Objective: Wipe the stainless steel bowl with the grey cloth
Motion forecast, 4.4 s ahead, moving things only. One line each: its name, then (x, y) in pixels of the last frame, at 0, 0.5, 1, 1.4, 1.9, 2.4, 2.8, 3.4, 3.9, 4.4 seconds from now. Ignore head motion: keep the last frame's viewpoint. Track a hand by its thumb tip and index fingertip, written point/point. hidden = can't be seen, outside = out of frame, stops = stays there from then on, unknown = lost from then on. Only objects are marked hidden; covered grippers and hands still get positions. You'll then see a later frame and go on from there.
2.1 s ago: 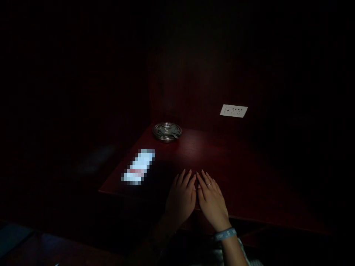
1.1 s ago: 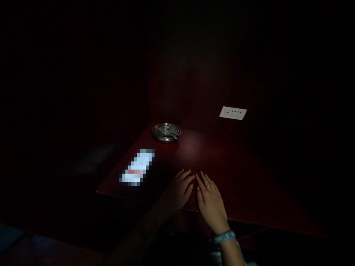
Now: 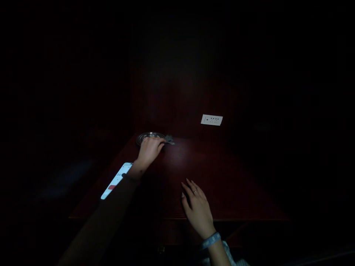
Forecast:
grey cloth: (166, 140) (190, 190) (194, 189) (196, 190) (193, 196) (197, 196) (190, 197) (193, 199) (192, 191) (188, 191)
left hand: (165, 143)/(167, 141) (198, 207)/(195, 200) (196, 198)/(194, 203) (194, 195)/(195, 200) (178, 184)/(178, 187) (167, 174)/(166, 175) (167, 185)/(163, 173) (170, 187)/(167, 187) (168, 175)/(169, 180) (167, 175)/(167, 177)
right hand: (184, 194)/(182, 182) (213, 209)/(208, 200) (216, 220)/(213, 219) (210, 206)/(203, 199) (210, 202)/(205, 205) (222, 194)/(214, 191) (210, 182)/(212, 174) (219, 187)/(219, 190) (219, 179)/(216, 176) (213, 178)/(214, 179)

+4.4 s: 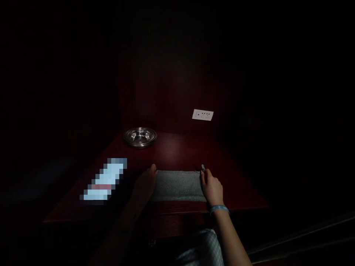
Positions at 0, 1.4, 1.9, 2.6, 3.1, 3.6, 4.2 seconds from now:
left hand: (156, 171)/(156, 172) (178, 192)/(177, 176) (175, 188)/(170, 170) (183, 200)/(189, 185) (179, 200)/(180, 184) (174, 193)/(176, 178) (186, 212)/(189, 191)
right hand: (202, 172)/(204, 172) (186, 187)/(186, 173) (192, 186)/(194, 172) (185, 200)/(184, 182) (198, 196)/(194, 183) (199, 194)/(200, 179) (207, 192)/(213, 182)

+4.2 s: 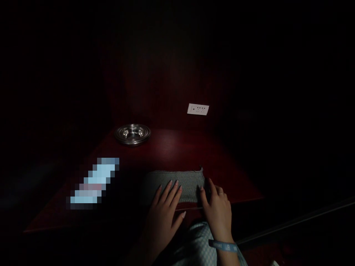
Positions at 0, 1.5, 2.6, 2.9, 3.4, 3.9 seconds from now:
grey cloth: (177, 185) (168, 183) (165, 182) stops
left hand: (182, 210)/(184, 188) (171, 229)/(172, 204) (167, 190)/(167, 174) (170, 191)/(167, 172) (167, 192)/(169, 175) (168, 191)/(170, 173)
right hand: (203, 188)/(209, 178) (160, 197)/(156, 183) (177, 187)/(177, 172) (177, 187)/(177, 169) (173, 189)/(172, 173) (176, 189)/(175, 172)

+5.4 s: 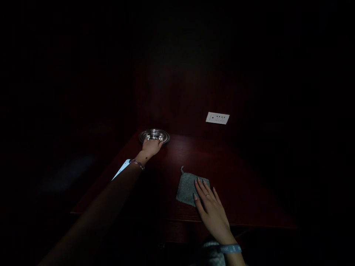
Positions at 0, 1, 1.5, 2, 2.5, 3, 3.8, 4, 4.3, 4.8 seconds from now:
grey cloth: (190, 188) (190, 188) (191, 194) (201, 194) (217, 194) (221, 193) (233, 215) (252, 204) (219, 182) (208, 185)
small stainless steel bowl: (154, 137) (186, 152) (183, 161) (180, 162) (181, 169) (190, 181) (190, 182) stops
left hand: (163, 141)/(159, 144) (190, 159)/(187, 160) (188, 169)/(185, 170) (184, 170)/(183, 171) (187, 181)/(186, 180) (186, 188)/(188, 176) (183, 188)/(181, 173) stops

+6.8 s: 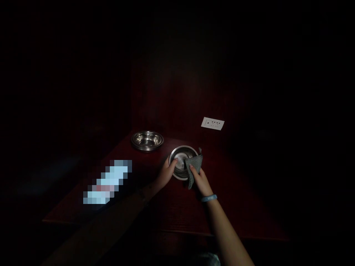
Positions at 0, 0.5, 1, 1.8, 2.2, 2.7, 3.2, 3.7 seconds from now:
left hand: (177, 158)/(178, 154) (180, 165)/(181, 157) (181, 168)/(181, 158) (187, 170)/(184, 159) (183, 171)/(183, 162) (184, 170)/(182, 159) (186, 171)/(182, 160) (182, 171)/(182, 162)
right hand: (190, 165)/(188, 164) (189, 167)/(187, 167) (192, 164)/(191, 164) (192, 166)/(190, 167) (192, 166)/(191, 170) stops

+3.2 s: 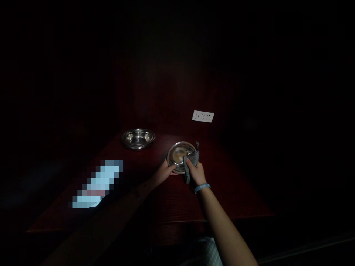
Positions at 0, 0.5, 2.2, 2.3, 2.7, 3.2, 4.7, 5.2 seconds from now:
left hand: (179, 164)/(175, 155) (175, 165)/(175, 156) (173, 163)/(172, 147) (174, 164)/(172, 148) (177, 162)/(175, 150) (177, 164)/(176, 152) (173, 164)/(176, 155) (180, 165)/(175, 151)

